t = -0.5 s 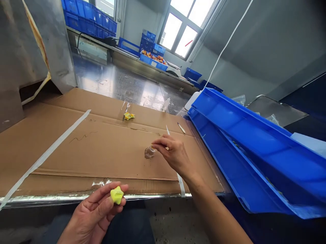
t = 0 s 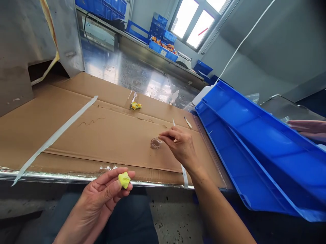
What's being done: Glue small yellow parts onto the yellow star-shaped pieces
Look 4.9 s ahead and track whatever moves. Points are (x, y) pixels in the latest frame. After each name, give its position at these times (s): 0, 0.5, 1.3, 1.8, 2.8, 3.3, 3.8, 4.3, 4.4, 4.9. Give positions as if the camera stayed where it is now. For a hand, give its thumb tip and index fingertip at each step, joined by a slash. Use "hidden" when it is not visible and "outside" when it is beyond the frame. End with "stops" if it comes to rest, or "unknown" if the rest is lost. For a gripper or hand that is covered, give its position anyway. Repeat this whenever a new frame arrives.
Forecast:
small yellow part: hidden (159, 137) (160, 137) (159, 138) (169, 133) (164, 135) (164, 138) (170, 138) (171, 139) (142, 186)
yellow star-shaped piece: (124, 180) (124, 180) (124, 180) (124, 180) (126, 179) (134, 178) (134, 178) (135, 178) (134, 179) (130, 190)
left hand: (126, 177)/(126, 168) (125, 177)/(127, 169) (125, 176)/(127, 169) (125, 176)/(126, 169) (127, 179)/(127, 167) (136, 178)/(135, 168) (136, 178)/(135, 168) (136, 178)/(134, 168) (136, 177)/(135, 167) (130, 195)/(131, 177)
right hand: (161, 135)/(159, 138) (161, 135)/(159, 139) (162, 135)/(161, 138) (161, 136)/(160, 139) (170, 129)/(169, 131) (165, 131)/(164, 134) (165, 134)/(164, 136) (171, 133)/(170, 136) (172, 134)/(172, 136) (143, 181)/(144, 181)

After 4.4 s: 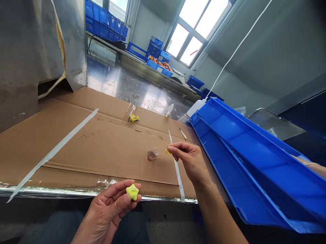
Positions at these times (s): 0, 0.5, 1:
small yellow part: (168, 151) (141, 198) (134, 202)
yellow star-shaped piece: (132, 192) (129, 203) (128, 207)
left hand: (134, 190)/(133, 180) (129, 208)/(129, 190) (129, 209)/(130, 193)
right hand: (168, 147)/(168, 149) (142, 193)/(142, 193) (135, 195)/(133, 195)

